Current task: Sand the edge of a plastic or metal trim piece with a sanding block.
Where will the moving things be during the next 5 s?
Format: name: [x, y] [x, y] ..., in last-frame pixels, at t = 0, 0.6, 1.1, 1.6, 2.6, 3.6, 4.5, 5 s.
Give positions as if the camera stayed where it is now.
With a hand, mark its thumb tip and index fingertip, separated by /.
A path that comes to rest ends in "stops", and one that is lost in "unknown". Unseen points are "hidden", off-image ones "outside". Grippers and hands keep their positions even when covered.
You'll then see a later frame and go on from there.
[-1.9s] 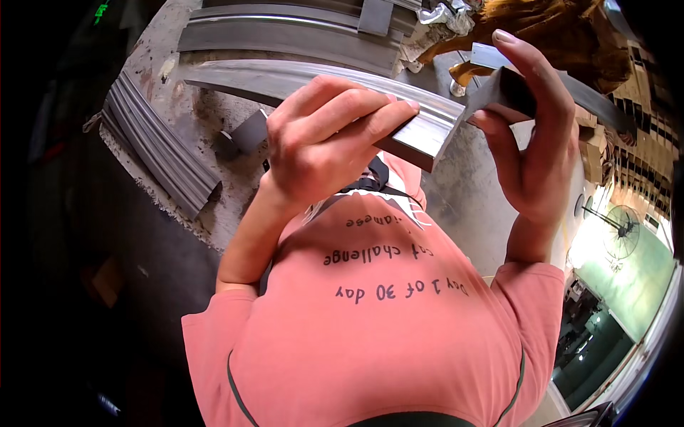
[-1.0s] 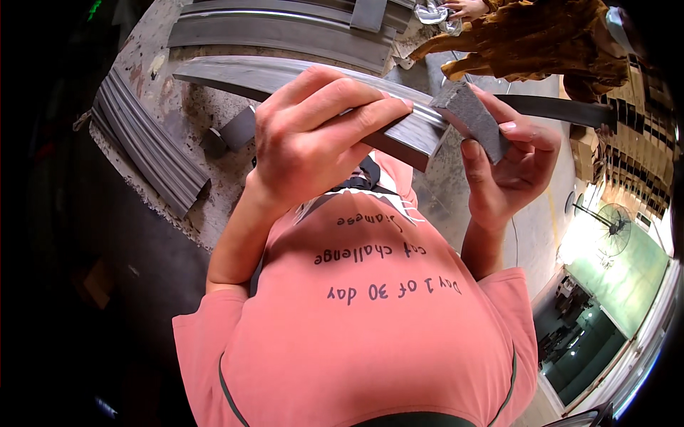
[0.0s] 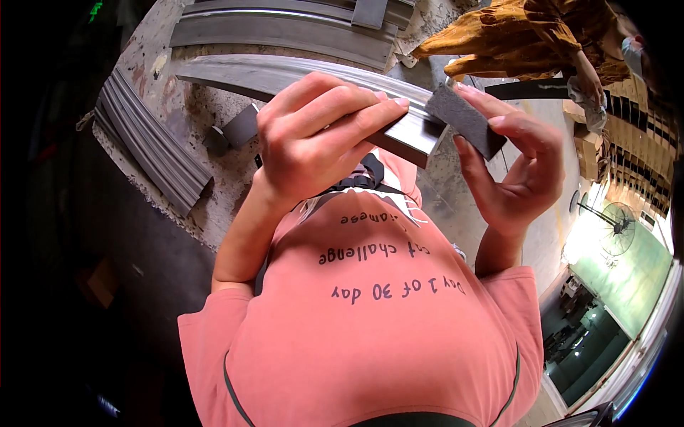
long grey molded trim piece: [283, 76] [302, 74] [308, 72] [324, 75] [335, 77] [337, 65] [338, 65] [334, 73]
grey sanding block: [466, 121] [469, 116] [469, 115] [497, 115] [467, 116] [457, 97] [458, 84] [519, 92]
left hand: [365, 123]/[398, 102] [367, 115]/[399, 108] [364, 117]/[397, 108] [356, 122]/[394, 109] [375, 117]/[398, 109] [379, 104]/[400, 98] [372, 103]/[397, 96] [350, 106]/[364, 111]
right hand: [461, 140]/[503, 119] [455, 129]/[497, 120] [457, 129]/[501, 114] [489, 126]/[545, 120] [458, 134]/[506, 116] [445, 117]/[494, 98] [454, 102]/[487, 77] [542, 103]/[544, 77]

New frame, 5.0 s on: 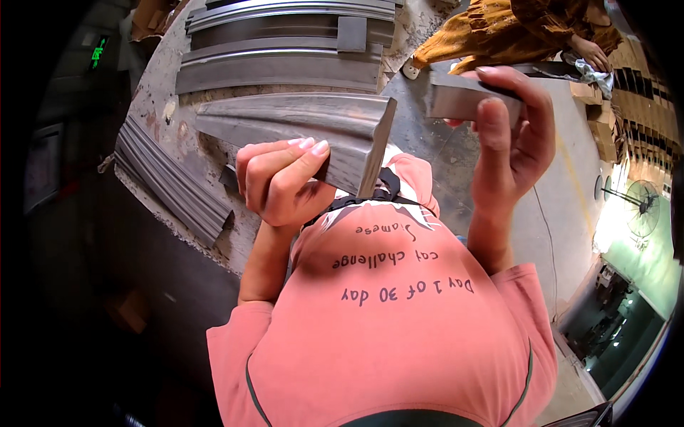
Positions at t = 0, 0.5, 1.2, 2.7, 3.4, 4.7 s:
long grey molded trim piece: [299, 120] [296, 118] [288, 124] [120, 46] [116, 52] [112, 79]
grey sanding block: [468, 99] [441, 92] [418, 94] hidden hidden hidden
left hand: [322, 143]/[326, 150] [310, 143]/[318, 150] [298, 145]/[298, 154] [159, 33]/[113, 83] [148, 46]/[108, 96] [149, 59]/[110, 101]
right hand: [494, 105]/[495, 74] [452, 88]/[458, 68] [428, 85]/[422, 66] unknown

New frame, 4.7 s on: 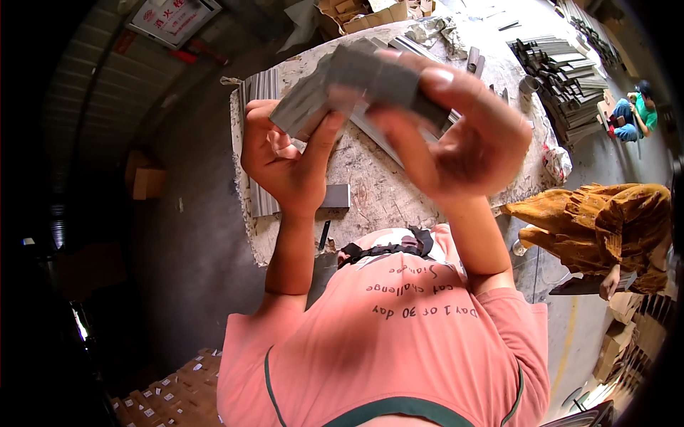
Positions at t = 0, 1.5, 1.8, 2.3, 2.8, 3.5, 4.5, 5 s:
long grey molded trim piece: [308, 105] [325, 95] [331, 95] [312, 76] [269, 97] [316, 144] [510, 248] [513, 244]
grey sanding block: [385, 83] [428, 65] [439, 52] [477, 70] [455, 102] [467, 152] [537, 331] [575, 312]
left hand: [338, 119]/[297, 117] [342, 114]/[303, 114] [345, 115]/[304, 117] [315, 93]/[286, 92] [233, 96]/[206, 76] [343, 174]/[274, 144] [547, 229]/[550, 218] [546, 247]/[537, 244]
right hand: [374, 117]/[437, 65] [404, 75]/[473, 46] [409, 70]/[480, 44] [477, 64]/[513, 37] [462, 97]/[477, 70] [465, 176]/[544, 128] [536, 338]/[555, 338] [579, 316]/[588, 316]

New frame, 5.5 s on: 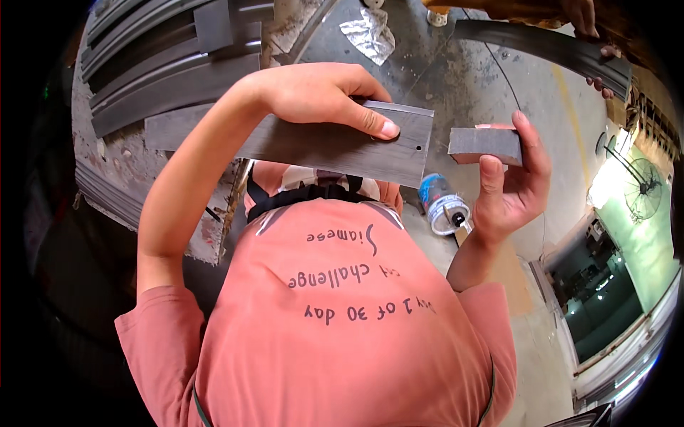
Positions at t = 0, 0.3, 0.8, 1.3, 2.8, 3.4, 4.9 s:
long grey molded trim piece: [310, 144] [319, 164] [310, 170] [305, 166] [283, 153] [279, 147] [269, 148]
grey sanding block: [485, 145] [468, 175] [447, 201] [446, 220] [414, 216] [408, 223] [416, 206]
left hand: [397, 137]/[380, 120] [390, 162]/[377, 140] [380, 172]/[370, 139] [378, 170]/[369, 136] [366, 155]/[356, 117] [361, 143]/[355, 100] [356, 139]/[345, 127]
right hand: [474, 156]/[516, 118] [453, 190]/[493, 140] [423, 212]/[471, 185] [420, 222]/[478, 196] [419, 222]/[417, 192] [414, 226]/[412, 202] [415, 212]/[417, 195]

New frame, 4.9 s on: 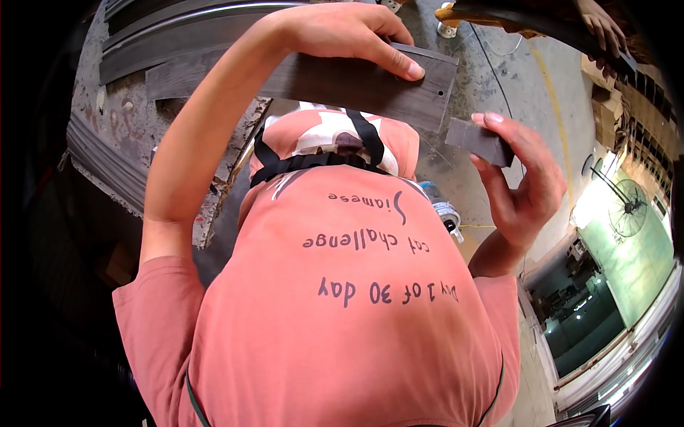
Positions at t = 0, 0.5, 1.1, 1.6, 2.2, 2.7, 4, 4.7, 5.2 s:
long grey molded trim piece: [321, 81] [321, 75] [326, 80] [326, 81] [321, 83] [317, 86] [313, 90] stops
grey sanding block: [479, 141] [481, 140] [539, 134] [517, 123] [491, 104] [477, 96] [488, 110] [480, 124] [476, 131]
left hand: [422, 79]/[398, 78] [420, 69]/[399, 70] [409, 74]/[394, 41] [407, 74]/[392, 34] [404, 76]/[390, 48] [406, 80]/[391, 58] [402, 88]/[387, 63] stops
right hand: [470, 154]/[488, 121] [472, 148]/[492, 118] [570, 135]/[536, 92] [543, 122]/[514, 94] [477, 110]/[515, 78] [463, 106]/[490, 62] [466, 119]/[491, 78] [468, 136]/[511, 103] [456, 146]/[510, 117]

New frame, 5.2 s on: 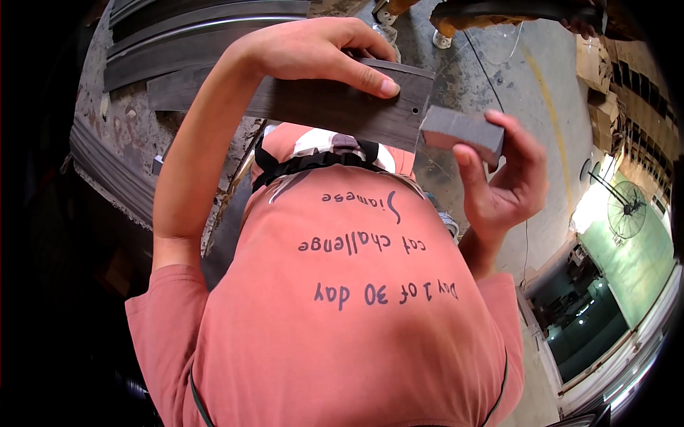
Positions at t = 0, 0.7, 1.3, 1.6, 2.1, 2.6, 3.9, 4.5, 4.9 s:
long grey molded trim piece: [308, 104] [304, 110] [305, 99] [306, 96] [305, 82] [307, 81] [295, 87] [299, 85] [293, 86]
grey sanding block: [462, 133] [448, 146] [452, 161] [436, 177] [430, 175] [469, 140] [466, 148] [476, 133] [447, 149]
left hand: [389, 97]/[381, 71] [387, 105]/[382, 78] [380, 94]/[376, 59] [377, 82]/[373, 44] [392, 66]/[381, 57] [397, 67]/[383, 54] [413, 69]/[389, 53] [409, 67]/[391, 53] [403, 67]/[390, 56]
right hand: [444, 149]/[495, 118] [434, 151]/[483, 122] [434, 164]/[481, 140] [424, 175]/[470, 149] [423, 180]/[460, 149] [452, 138]/[506, 118] [440, 146]/[509, 139] [481, 146]/[500, 108] [453, 167]/[475, 124]

